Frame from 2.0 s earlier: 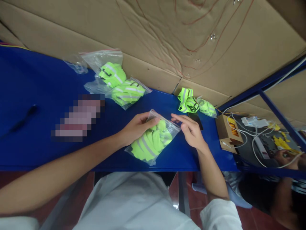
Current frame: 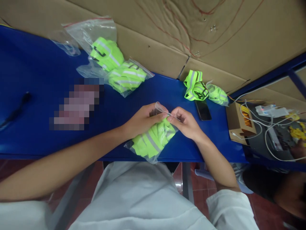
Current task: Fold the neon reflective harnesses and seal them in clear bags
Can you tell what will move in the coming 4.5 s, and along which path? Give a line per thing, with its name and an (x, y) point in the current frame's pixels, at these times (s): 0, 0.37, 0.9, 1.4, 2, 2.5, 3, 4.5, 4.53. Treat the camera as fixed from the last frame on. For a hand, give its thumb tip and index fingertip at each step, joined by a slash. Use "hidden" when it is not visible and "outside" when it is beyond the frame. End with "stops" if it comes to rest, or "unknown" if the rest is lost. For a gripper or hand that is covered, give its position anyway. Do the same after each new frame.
neon harness in clear zip bag: (153, 136) (155, 136) (152, 135) (159, 129) (160, 135) (161, 136) (159, 144) (161, 155) (162, 155)
left hand: (170, 114)/(167, 115) (171, 117)/(169, 117) (166, 108)/(161, 108) (160, 99)/(160, 103) (166, 106)/(164, 110) (169, 110)/(168, 114) (171, 115)/(168, 121) (176, 138)/(178, 125) (176, 138)/(178, 124)
right hand: (167, 118)/(173, 120) (169, 117)/(172, 115) (174, 116)/(173, 114) (178, 115)/(181, 116) (173, 115)/(175, 117) (171, 116)/(173, 118) (169, 119)/(171, 120) (164, 121)/(165, 123) (164, 121)/(165, 123)

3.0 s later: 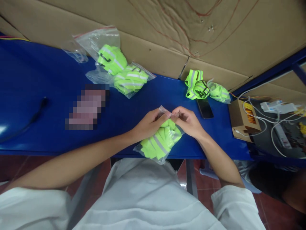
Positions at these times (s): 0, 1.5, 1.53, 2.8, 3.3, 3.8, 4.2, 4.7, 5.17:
neon harness in clear zip bag: (161, 139) (163, 150) (163, 150) hidden (149, 92) stops
neon reflective harness with black buckle: (197, 85) (197, 85) (197, 85) (196, 85) (196, 81) (203, 78) (186, 71) (192, 73) (176, 73)
left hand: (172, 113)/(170, 119) (177, 135)/(179, 123) (177, 135)/(179, 122) (185, 83)/(189, 79) (189, 91)/(200, 63) (212, 61)/(210, 19) (202, 10)/(201, 52) (213, 61)/(222, 18) outside
right hand: (170, 117)/(172, 118) (166, 119)/(167, 121) (165, 119)/(166, 121) (194, 96)/(195, 86) (202, 77)/(199, 74) (236, 24)/(213, 33) (200, 65)/(223, 1) outside/(215, 21) (200, 77)/outside

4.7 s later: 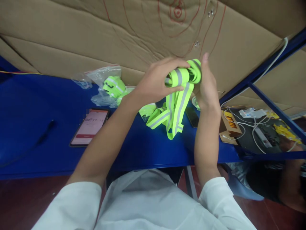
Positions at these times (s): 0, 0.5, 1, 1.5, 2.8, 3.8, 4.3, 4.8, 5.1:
neon reflective harness with black buckle: (177, 95) (166, 95) (171, 105) (169, 109) (170, 112) (155, 121) (148, 84) (158, 129) (160, 135)
left hand: (188, 89)/(189, 67) (170, 55)/(166, 55) (180, 96)/(187, 65) (174, 91)/(180, 80) (179, 85)/(174, 86) unknown
right hand: (204, 52)/(187, 64) (181, 98)/(186, 57) (191, 64)/(192, 69) unknown

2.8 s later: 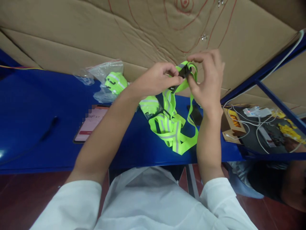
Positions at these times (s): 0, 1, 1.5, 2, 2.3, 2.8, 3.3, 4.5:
neon reflective harness with black buckle: (175, 110) (157, 119) (150, 80) (161, 126) (162, 132) (171, 141) (173, 140) hidden
right hand: (189, 75)/(184, 61) (263, 65)/(261, 64) outside/(305, 81) (276, 110)/(275, 102) (212, 133)/(208, 115) (187, 137)/(176, 121) (184, 124)/(172, 110) (163, 90)/(166, 100)

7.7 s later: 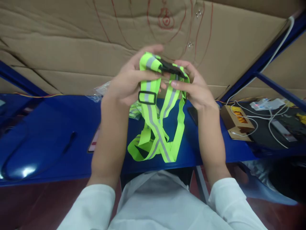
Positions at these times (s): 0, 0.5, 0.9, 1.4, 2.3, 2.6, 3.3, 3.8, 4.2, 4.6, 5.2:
neon reflective harness with black buckle: (159, 109) (162, 115) (160, 106) (164, 109) (165, 110) (164, 119) (166, 124) (165, 124) (164, 129) (166, 127) (171, 139)
left hand: (163, 78)/(163, 50) (165, 77)/(168, 75) (161, 62)/(159, 66) (173, 62)/(173, 74) (169, 77)/(175, 78) (181, 90)/(179, 86) (184, 67)/(184, 67) (168, 85)/(147, 95) (190, 85)/(187, 68) (191, 90)/(189, 69) (192, 109)/(190, 103)
right hand: (169, 85)/(173, 66) (175, 83)/(168, 78) (181, 67)/(166, 71) (188, 55)/(170, 70) (194, 53)/(187, 66) (190, 56)/(185, 71) (199, 67)/(186, 78) (209, 72)/(204, 93) (192, 75)/(181, 68) (186, 66)/(176, 65) (184, 101)/(182, 98)

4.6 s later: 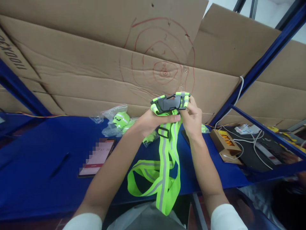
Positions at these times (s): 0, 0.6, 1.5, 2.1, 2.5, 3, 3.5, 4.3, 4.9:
neon reflective harness with black buckle: (164, 147) (167, 161) (174, 158) (165, 140) (164, 133) (165, 127) (167, 133) (170, 121) (167, 123)
left hand: (181, 120)/(180, 106) (184, 132)/(183, 127) (184, 136)/(188, 133) (171, 105)/(179, 111) (176, 121)/(179, 123) (174, 115)/(178, 115) (178, 127)/(182, 123) (178, 120)/(180, 116) (171, 123)/(166, 95)
right hand: (178, 105)/(171, 103) (177, 125)/(176, 123) (180, 121)/(177, 114) (168, 117)/(161, 112) (176, 117)/(173, 108) (174, 111)/(172, 102) (185, 134)/(174, 110) (180, 108)/(182, 97) (170, 121)/(171, 106)

